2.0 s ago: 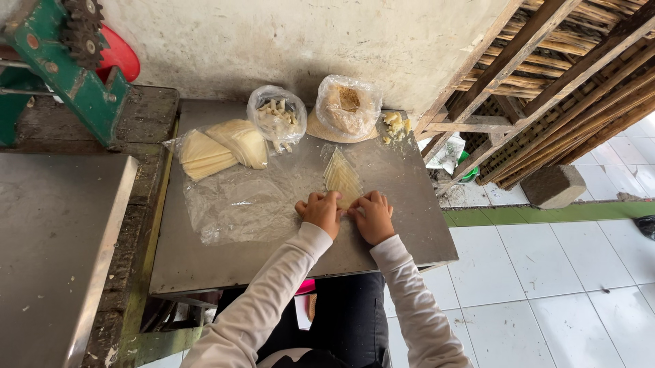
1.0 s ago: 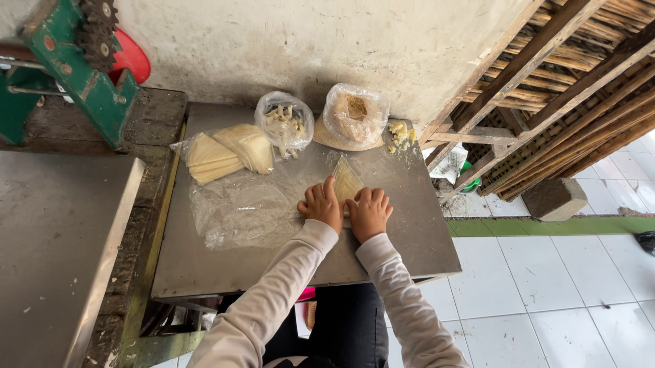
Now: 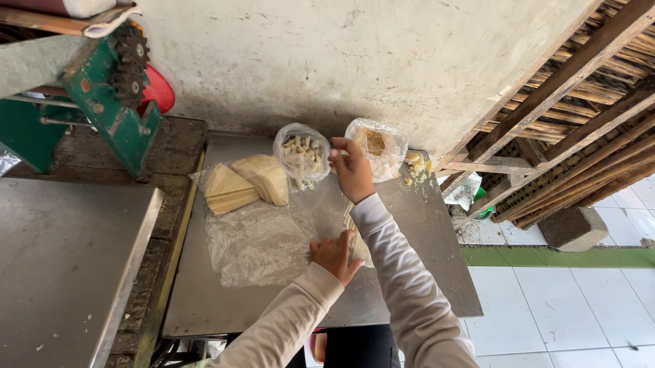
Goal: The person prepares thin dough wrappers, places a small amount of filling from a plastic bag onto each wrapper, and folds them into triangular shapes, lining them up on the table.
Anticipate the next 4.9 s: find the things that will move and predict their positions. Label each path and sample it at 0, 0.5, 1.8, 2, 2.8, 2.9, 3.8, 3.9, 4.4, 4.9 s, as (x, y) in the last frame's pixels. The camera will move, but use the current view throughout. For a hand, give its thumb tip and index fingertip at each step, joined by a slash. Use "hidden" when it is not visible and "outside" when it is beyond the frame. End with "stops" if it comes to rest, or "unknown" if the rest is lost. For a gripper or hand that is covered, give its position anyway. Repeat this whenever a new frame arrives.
small thin metal spoon: hidden (389, 160) (396, 153) (407, 185) (383, 250) (384, 251) (400, 157) (394, 146) hidden hidden
left hand: (360, 261)/(352, 235) (354, 250)/(357, 235) (353, 253)/(347, 227) (352, 254)/(346, 227) (353, 258)/(350, 233) (354, 259)/(349, 233) (350, 259)/(350, 232) (351, 258)/(351, 233) (355, 252)/(360, 232) (363, 265)/(370, 240)
right hand: (335, 152)/(336, 144) (397, 167)/(401, 161) (423, 151)/(414, 150) (436, 192)/(427, 192) (404, 250)/(397, 249) (406, 251)/(399, 250) (430, 154)/(414, 152) (405, 145)/(399, 144) (389, 257)/(394, 254) (380, 258)/(386, 254)

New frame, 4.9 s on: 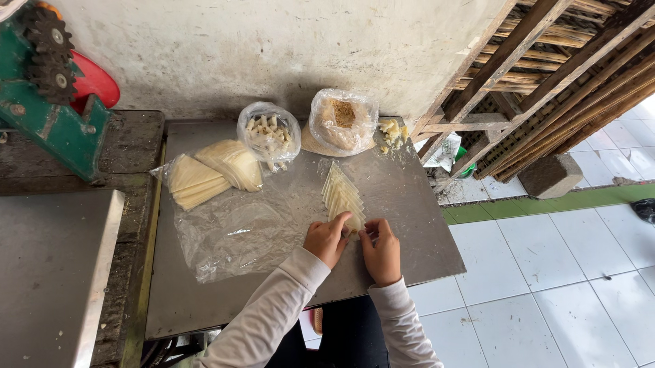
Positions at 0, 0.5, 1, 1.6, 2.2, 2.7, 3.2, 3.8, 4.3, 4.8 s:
thin triangular dough wrapper: (351, 221) (349, 215) (344, 209) (344, 207) (343, 206) (345, 207) (338, 199) (338, 198) (336, 199) (307, 130)
left hand: (345, 240)/(350, 215) (341, 231)/(352, 214) (341, 223)/(342, 204) (341, 220)/(338, 204) (342, 220)/(340, 199) (341, 218)/(342, 204) (341, 217)/(330, 186) (335, 227)/(325, 201) (335, 225)/(326, 198) (332, 221)/(329, 198)
right hand: (361, 231)/(367, 226) (354, 236)/(351, 228) (347, 224)/(351, 217) (349, 221)/(352, 216) (349, 220)/(350, 214) (350, 219)/(350, 214) (344, 200)/(352, 191) (343, 201)/(343, 195) (336, 199)/(338, 193) (303, 131)/(311, 133)

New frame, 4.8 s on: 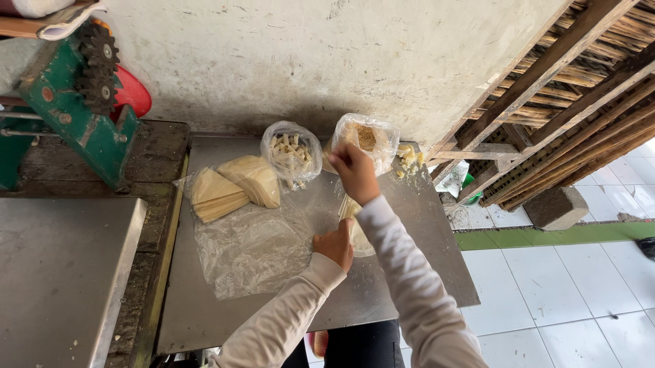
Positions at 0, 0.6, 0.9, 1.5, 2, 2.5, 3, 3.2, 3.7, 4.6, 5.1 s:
small thin metal spoon: hidden (387, 151) (381, 134) (377, 137) (384, 142) (408, 155) (386, 232) (381, 239) (384, 240) (407, 198) hidden
left hand: (350, 245)/(348, 223) (358, 246)/(349, 221) (358, 250)/(350, 223) (355, 247)/(351, 221) (357, 245)/(351, 221) (352, 247)/(344, 221) (348, 246)/(344, 223) (342, 245)/(341, 223) (344, 250)/(345, 228) (355, 248)/(359, 227) (356, 249)/(361, 228)
right hand: (328, 156)/(335, 159) (399, 155)/(408, 152) (391, 132)/(387, 129) (386, 133)/(382, 132) (400, 137)/(389, 138) (438, 155)/(426, 156) (415, 231)/(402, 231) (405, 237)/(393, 237) (407, 237)/(397, 238) (441, 196)/(427, 196) (395, 197)/(398, 197)

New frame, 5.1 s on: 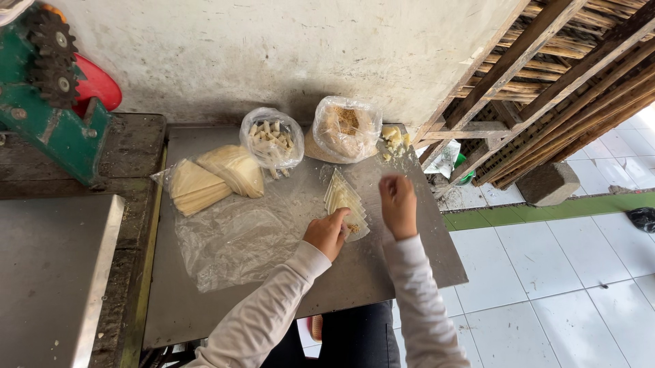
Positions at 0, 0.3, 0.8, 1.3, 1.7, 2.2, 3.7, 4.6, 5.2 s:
thin triangular dough wrapper: (351, 221) (351, 221) (351, 222) (350, 216) (347, 216) (343, 211) stops
left hand: (344, 233)/(348, 212) (344, 235)/(350, 212) (347, 240)/(351, 212) (344, 232)/(351, 211) (345, 227)/(348, 211) (342, 226)/(343, 210) (346, 226)/(346, 214) (342, 218)/(336, 206) (339, 216)/(340, 204)
right hand: (381, 180)/(385, 180) (371, 230)/(374, 229) (360, 227)/(356, 222) (355, 233)/(350, 225) (352, 230)/(352, 224) (349, 225)/(354, 218) (353, 227)/(353, 220) (348, 219)/(350, 214) (349, 217)/(349, 212)

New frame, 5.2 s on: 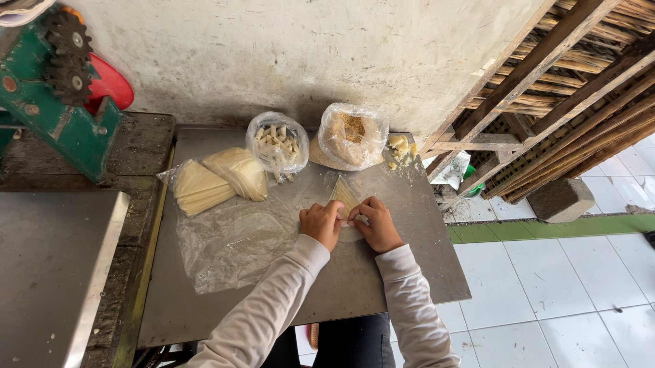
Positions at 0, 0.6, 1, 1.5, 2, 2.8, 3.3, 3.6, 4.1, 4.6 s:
small thin metal spoon: hidden hidden hidden hidden hidden hidden (368, 132) (374, 126) (377, 130) (393, 172)
left hand: (341, 221)/(343, 210) (343, 223)/(342, 212) (345, 226)/(341, 213) (344, 225)/(342, 214) (340, 220)/(338, 205) (333, 189)/(319, 177) (337, 230)/(333, 211) stops
right hand: (352, 223)/(351, 217) (351, 223)/(351, 218) (351, 224)/(350, 220) (351, 224)/(351, 220) (348, 207)/(352, 202) (380, 181)/(387, 175) (375, 133)/(373, 129) (384, 127)/(380, 124) (392, 130)/(383, 130) (421, 175)/(411, 174)

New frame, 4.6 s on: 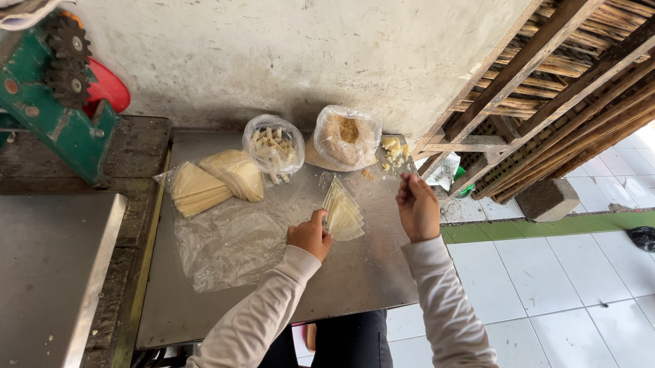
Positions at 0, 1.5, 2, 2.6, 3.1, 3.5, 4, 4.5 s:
small thin metal spoon: (387, 175) (387, 162) hidden hidden hidden hidden hidden hidden
left hand: (330, 236)/(326, 214) (333, 228)/(335, 218) (334, 233)/(339, 220) (336, 238)/(343, 225) (337, 240)/(345, 224) (338, 232)/(344, 217) (335, 227)/(335, 213) (335, 225)/(335, 212)
right hand: (414, 178)/(405, 177) (419, 165)/(406, 161) (375, 185)/(379, 185) (353, 233)/(355, 230) (352, 234)/(354, 225) (345, 240)/(344, 230) (345, 228)/(343, 225) (343, 225)/(345, 222)

